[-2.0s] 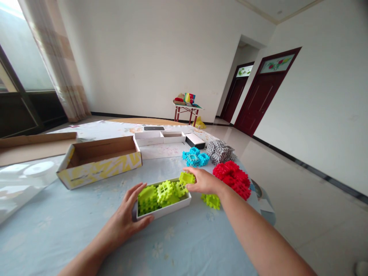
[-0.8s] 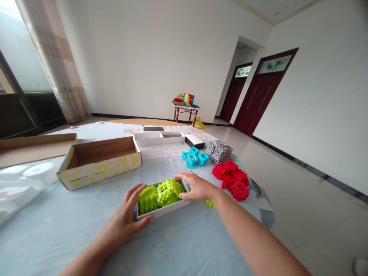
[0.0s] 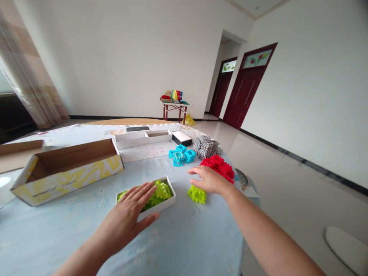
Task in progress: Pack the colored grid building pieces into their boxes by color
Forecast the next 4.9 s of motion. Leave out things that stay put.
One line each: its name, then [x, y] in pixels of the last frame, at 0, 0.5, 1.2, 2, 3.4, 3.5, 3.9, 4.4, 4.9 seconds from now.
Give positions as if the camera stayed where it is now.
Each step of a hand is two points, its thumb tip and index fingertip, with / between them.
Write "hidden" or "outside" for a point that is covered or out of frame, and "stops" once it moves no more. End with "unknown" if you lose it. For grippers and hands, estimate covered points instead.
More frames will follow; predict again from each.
small white box for green pieces: [147, 199] [147, 199] [147, 199] [147, 199] [147, 199] [147, 199] [147, 199] [147, 199] [142, 210]
lime green grid piece: [197, 192] [194, 192] [190, 180] [163, 190] [164, 189] [164, 189] hidden hidden hidden
solid lime green grid pieces: [198, 196] [198, 196] [198, 196] [198, 196] [191, 196] [190, 193] [157, 187] [124, 208] [124, 206]
left hand: [154, 216]/[159, 188] [150, 210]/[155, 184] [92, 202]/[100, 195] [97, 201]/[106, 195] [105, 203]/[111, 196] [105, 204]/[111, 196] [105, 204]/[113, 197] [107, 205]/[115, 198] [118, 213]/[119, 197]
right hand: [191, 182]/[186, 173] [199, 207]/[191, 189] [189, 193]/[185, 173] [163, 195]/[157, 180] [196, 206]/[186, 187] [194, 203]/[185, 181] [157, 200]/[153, 172] [128, 227]/[118, 197] [133, 216]/[130, 208]

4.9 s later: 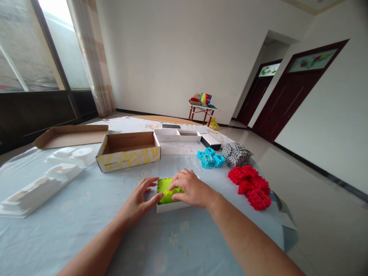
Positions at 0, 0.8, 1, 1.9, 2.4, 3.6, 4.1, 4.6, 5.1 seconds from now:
lime green hollow frame piece: hidden [220, 199] [219, 198] [203, 175] [203, 176] [202, 177] [201, 176] [197, 181] hidden
left hand: [160, 193]/[160, 181] [161, 192]/[164, 179] [163, 194]/[165, 180] [161, 187]/[163, 177] [165, 192]/[161, 192] [166, 197]/[170, 191] [167, 197]/[170, 194] [167, 192]/[170, 185] [166, 192]/[172, 183]
right hand: [172, 200]/[170, 192] [212, 185]/[211, 180] [218, 208]/[218, 193] [204, 184]/[203, 169] [204, 185]/[203, 171] [204, 186]/[203, 173] [203, 185]/[202, 172] [197, 186]/[197, 183] [199, 183]/[197, 172]

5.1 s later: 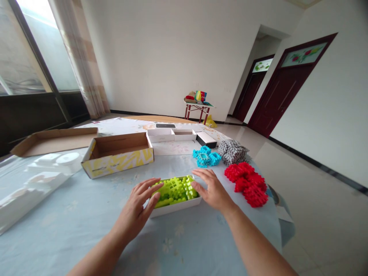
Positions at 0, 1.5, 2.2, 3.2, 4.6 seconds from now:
white molded plastic lid with round bump: [56, 162] [56, 162] [60, 164] [98, 216] [179, 187]
left hand: [158, 197]/[165, 187] [43, 188]/[21, 182] [76, 162]/[76, 155] [103, 221]/[115, 189] [165, 186]/[159, 168]
right hand: [193, 185]/[191, 173] [203, 180]/[202, 172] [204, 181]/[204, 175] [211, 176]/[209, 169] [199, 187]/[196, 173]

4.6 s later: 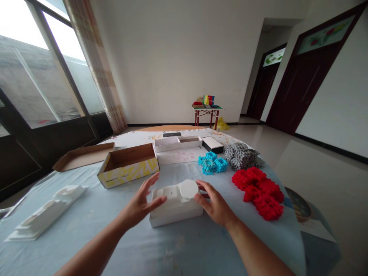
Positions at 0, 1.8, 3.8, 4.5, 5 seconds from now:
small white box for green pieces: [177, 215] [177, 214] [182, 204] [179, 194] [180, 151]
white molded plastic lid with round bump: [176, 197] [176, 198] [183, 189] [182, 181] [184, 144]
left hand: [163, 196]/[160, 177] [152, 204]/[156, 201] [162, 185]/[167, 186] [151, 185]/[159, 183] [155, 188]/[160, 183]
right hand: [198, 197]/[196, 182] [199, 191]/[194, 188] [199, 219]/[202, 174] [195, 201]/[196, 170] [185, 156]/[195, 143]

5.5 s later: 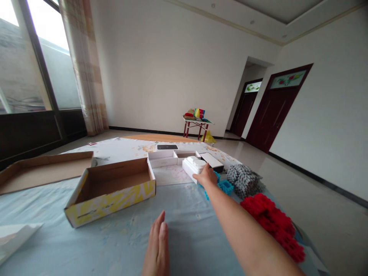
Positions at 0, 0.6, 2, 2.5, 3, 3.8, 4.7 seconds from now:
white box with white interior: [162, 159] [162, 159] [163, 159] [163, 136] [133, 235] [98, 265] hidden
white box with brown interior: [185, 156] [185, 156] [187, 153] [195, 129] [202, 212] [186, 219] [184, 194]
right hand: [194, 175]/[207, 165] [193, 168]/[206, 160] [177, 162]/[173, 160] [180, 139]/[180, 141] [173, 236]/[170, 228] [206, 234]/[200, 233] [201, 206]/[194, 202]

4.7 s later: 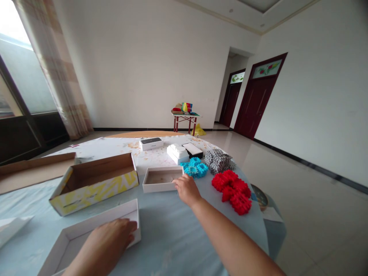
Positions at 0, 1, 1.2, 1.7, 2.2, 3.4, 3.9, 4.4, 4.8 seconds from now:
white box with white interior: hidden [142, 233] [156, 224] [171, 215] [170, 213] [169, 210] stops
handful of blue grid pieces: [191, 169] [191, 169] [191, 169] [191, 169] [191, 169] [189, 171] [188, 174] [187, 176] [187, 172]
right hand: [176, 186]/[171, 183] [171, 214]/[171, 216] [180, 207]/[181, 213] [191, 196]/[193, 205] [192, 197]/[190, 198] [193, 179]/[188, 164] [191, 184]/[186, 174] [190, 186]/[183, 175] [187, 181]/[182, 168]

